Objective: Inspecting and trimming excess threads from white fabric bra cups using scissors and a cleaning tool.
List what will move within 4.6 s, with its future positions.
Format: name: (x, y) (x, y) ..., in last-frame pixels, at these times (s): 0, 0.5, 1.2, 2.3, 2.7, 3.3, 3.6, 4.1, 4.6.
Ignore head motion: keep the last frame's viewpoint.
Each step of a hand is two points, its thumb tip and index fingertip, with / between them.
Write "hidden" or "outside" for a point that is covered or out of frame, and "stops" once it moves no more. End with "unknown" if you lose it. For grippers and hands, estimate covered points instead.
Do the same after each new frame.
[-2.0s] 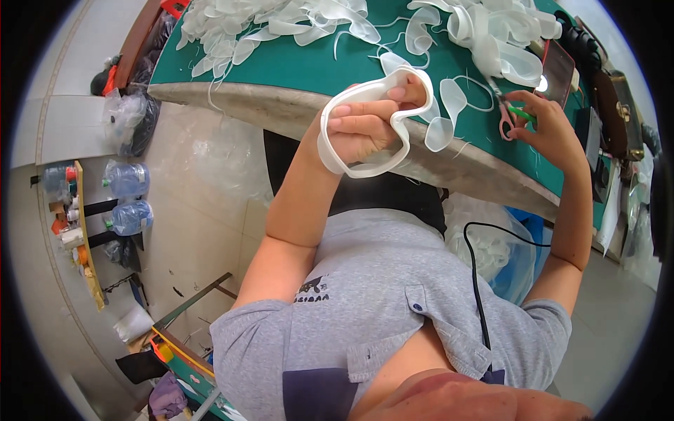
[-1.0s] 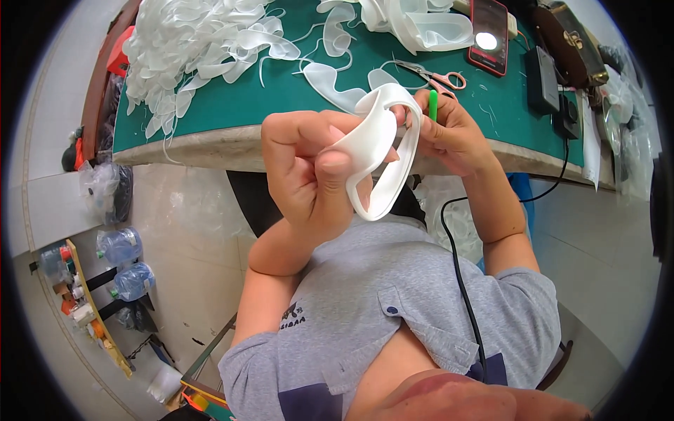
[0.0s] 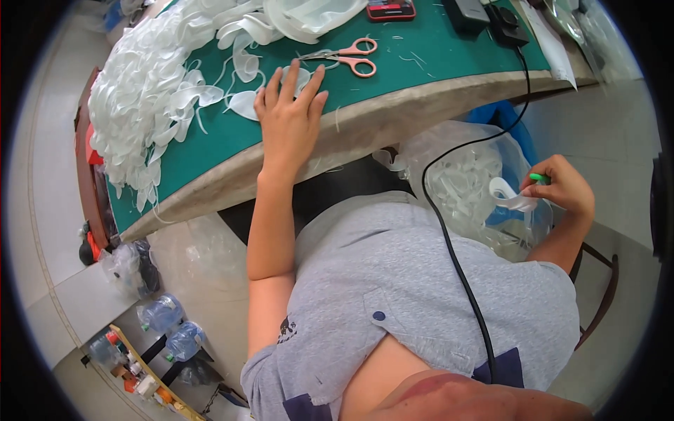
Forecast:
green-handled pick tool: (538, 178) (531, 147) (319, 21) (297, 22) (293, 11) (297, 10) (297, 9) (281, 17) (289, 27)
white goggle-shaped frame: hidden hidden (254, 27) (251, 47) (212, 37) (247, 91) (251, 89) (241, 99) (285, 117)
thin translucent white scrap: (300, 80) (247, 101) (219, 63) hidden hidden hidden hidden hidden hidden
left hand: (326, 99)/(322, 72) (232, 76)/(237, 70) (214, 64)/(208, 51) (228, 45)/(213, 55) (179, 51)/(175, 23) (196, 141)/(198, 127) (192, 149)/(192, 135) (178, 156)/(184, 136) (182, 155)/(246, 115)
right hand: (530, 195)/(531, 188) (517, 156)/(514, 144) (316, 35)/(321, 18) (284, 43)/(286, 34) (282, 59)/(254, 24) (292, 56)/(282, 39) (302, 52)/(285, 36) (286, 38)/(285, 42) (289, 46)/(297, 53)

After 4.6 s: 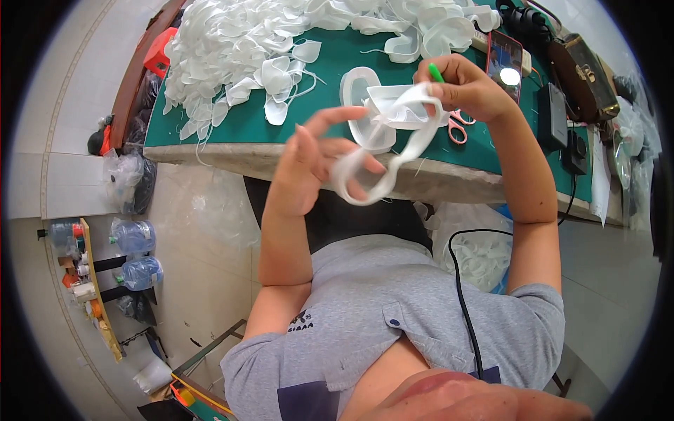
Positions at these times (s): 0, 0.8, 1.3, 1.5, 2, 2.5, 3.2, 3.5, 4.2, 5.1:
green-handled pick tool: (435, 73) (422, 66) (429, 54) (429, 55) (618, 138) (561, 247) (528, 50) (470, 34) (432, 93) (456, 62)
white goggle-shaped frame: (390, 142) (399, 130) (398, 112) (395, 109) (578, 151) hidden hidden hidden hidden hidden
white goggle-shaped cup with membrane: (398, 105) (398, 105) (398, 105) (398, 105) (398, 105) (398, 105) (398, 105) (396, 90) (388, 100) (383, 109)
left hand: (299, 121)/(359, 120) (338, 160)/(367, 131) (335, 154)/(353, 105) (338, 149)/(357, 99) (341, 127)/(342, 121) (370, 129)/(378, 110) (367, 123)/(380, 108) (372, 94)/(371, 91) (379, 115)/(374, 85) (334, 94)/(353, 89)
right hand: (429, 89)/(426, 96) (410, 74)/(416, 95) (420, 55)/(420, 78) (416, 55)/(414, 74) (603, 134)/(592, 139) (545, 253)/(547, 248) (519, 41)/(522, 34) (476, 13)/(455, 22) (404, 91)/(402, 72) (425, 51)/(422, 69)

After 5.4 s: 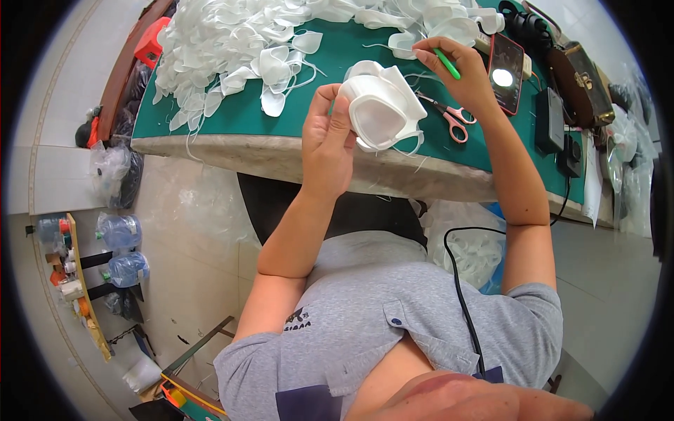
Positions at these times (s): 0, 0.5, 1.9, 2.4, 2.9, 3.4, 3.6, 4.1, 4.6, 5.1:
green-handled pick tool: (444, 61) (450, 77) (450, 65) (469, 79) (430, 117) (435, 87) (435, 85) (429, 106) (424, 139) (419, 158)
white goggle-shaped cup with membrane: (381, 108) (398, 116) hidden hidden hidden hidden hidden hidden hidden hidden
white goggle-shaped cup with membrane: (363, 69) (363, 69) (363, 69) (376, 80) (368, 80) (342, 87) (224, 93) (290, 122) (385, 145) (393, 158)
left hand: (337, 96)/(349, 89) (365, 107)/(372, 95) (340, 108)/(342, 83) (350, 80)/(363, 66) (385, 99)/(374, 74) (321, 112)/(319, 89) (172, 157)/(177, 115) (226, 138)/(241, 105) (339, 125)/(365, 114) (363, 128)/(383, 119)
right hand: (422, 55)/(420, 50) (427, 78)/(421, 82) (430, 57)/(420, 55) (440, 69)/(421, 54) (403, 93)/(405, 75) (417, 67)/(418, 61) (422, 68)/(424, 64) (400, 105)/(391, 101) (388, 121)/(383, 99) (395, 135)/(381, 115)

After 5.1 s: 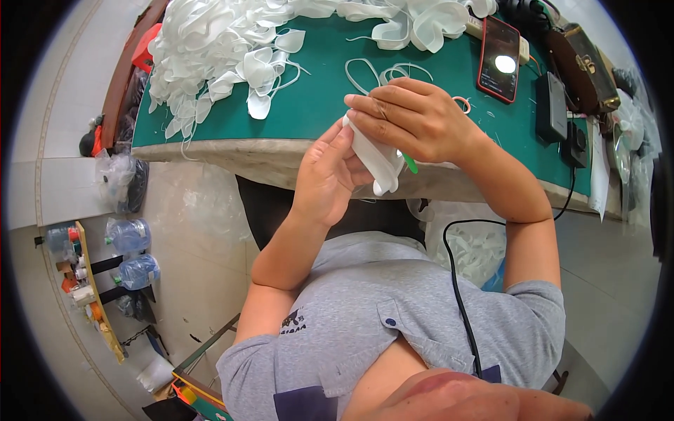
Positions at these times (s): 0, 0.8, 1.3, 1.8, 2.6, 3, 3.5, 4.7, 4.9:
green-handled pick tool: (404, 154) (403, 137) (414, 135) (413, 134) (424, 123) (403, 137) (411, 134) (406, 136) (420, 121)
white goggle-shaped cup with membrane: (375, 156) (367, 136) (359, 129) (365, 130) (362, 125) (370, 143) (365, 133) (371, 137) (364, 131)
left hand: (344, 126)/(368, 114) (342, 124)/(362, 108) (329, 123)/(351, 105) (334, 125)/(357, 108) (321, 121)/(346, 106) (341, 124)/(357, 111) (332, 121)/(350, 109) (341, 123)/(364, 108) (325, 117)/(354, 101)
right hand: (379, 130)/(360, 111) (375, 110)/(365, 95) (381, 106)/(370, 90) (380, 105)/(368, 90) (383, 95)/(377, 83) (373, 115)/(365, 99) (381, 107)/(369, 92) (378, 108)/(368, 96) (386, 96)/(374, 83)

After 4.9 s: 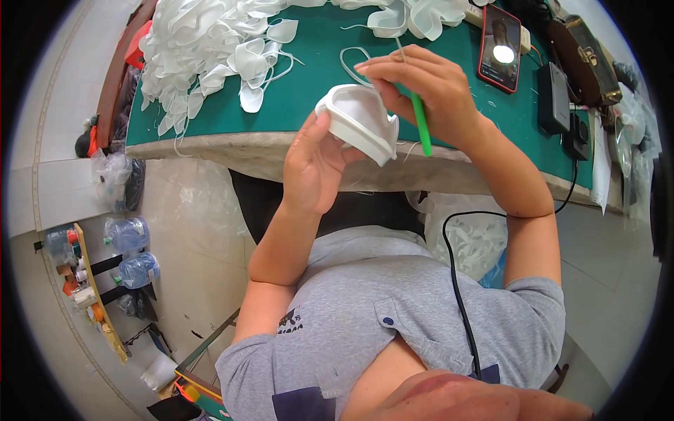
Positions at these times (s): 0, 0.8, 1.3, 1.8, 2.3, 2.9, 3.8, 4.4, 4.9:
green-handled pick tool: (418, 112) (421, 117) (410, 164) (415, 152) (412, 174) (416, 122) (419, 92) (439, 79) (420, 86)
white goggle-shaped cup with membrane: (359, 122) (343, 171) (347, 185) (339, 182) (345, 190) (344, 180) (341, 177) (353, 115) (351, 106)
left hand: (318, 109)/(348, 92) (322, 122)/(351, 119) (345, 125)/(368, 127) (342, 133)/(363, 130) (357, 137)/(377, 139) (360, 160)/(371, 148) (345, 144)/(365, 134) (314, 112)/(333, 98) (335, 126)/(329, 95)
right hand: (383, 85)/(369, 72) (375, 105)/(370, 90) (379, 142)/(358, 124) (380, 142)/(362, 124) (382, 150)/(361, 133) (375, 111)/(370, 97) (381, 79)/(385, 68) (394, 51)/(391, 53) (374, 97)/(367, 72)

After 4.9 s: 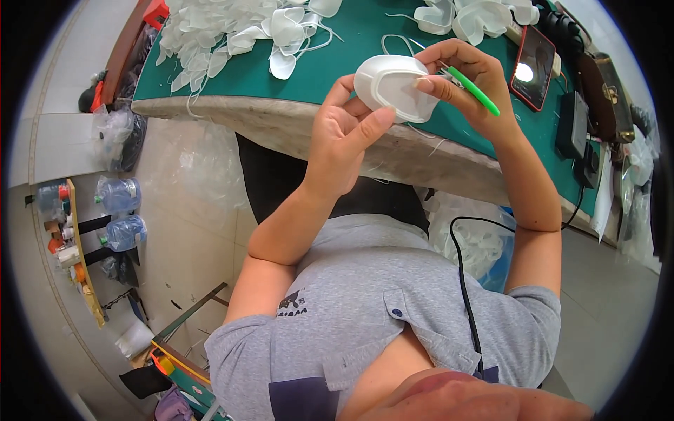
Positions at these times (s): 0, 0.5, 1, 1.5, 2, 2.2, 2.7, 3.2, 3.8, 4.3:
green-handled pick tool: (467, 85) (470, 111) (457, 114) (504, 60) (463, 101) (489, 45) (469, 84) (472, 80) (477, 74) (483, 99)
white goggle-shaped cup with membrane: (397, 89) (383, 80) (378, 79) (406, 74) (401, 119) (392, 81) (392, 94) (400, 89) (404, 101) (387, 119)
left hand: (383, 105)/(376, 74) (380, 97)/(381, 78) (375, 98)/(374, 77) (385, 107)/(379, 86) (375, 93)/(397, 91) (385, 105)/(387, 86) (405, 108)/(395, 80) (383, 91)/(386, 76) (409, 108)/(398, 102) (389, 86)/(391, 83)
right hand: (422, 86)/(416, 61) (427, 101)/(420, 90) (415, 108)/(411, 96) (457, 54)/(446, 46) (425, 109)/(415, 95) (446, 45)/(435, 53) (416, 78)/(444, 82) (427, 76)/(450, 81) (430, 67)/(454, 74) (446, 64)/(434, 67)

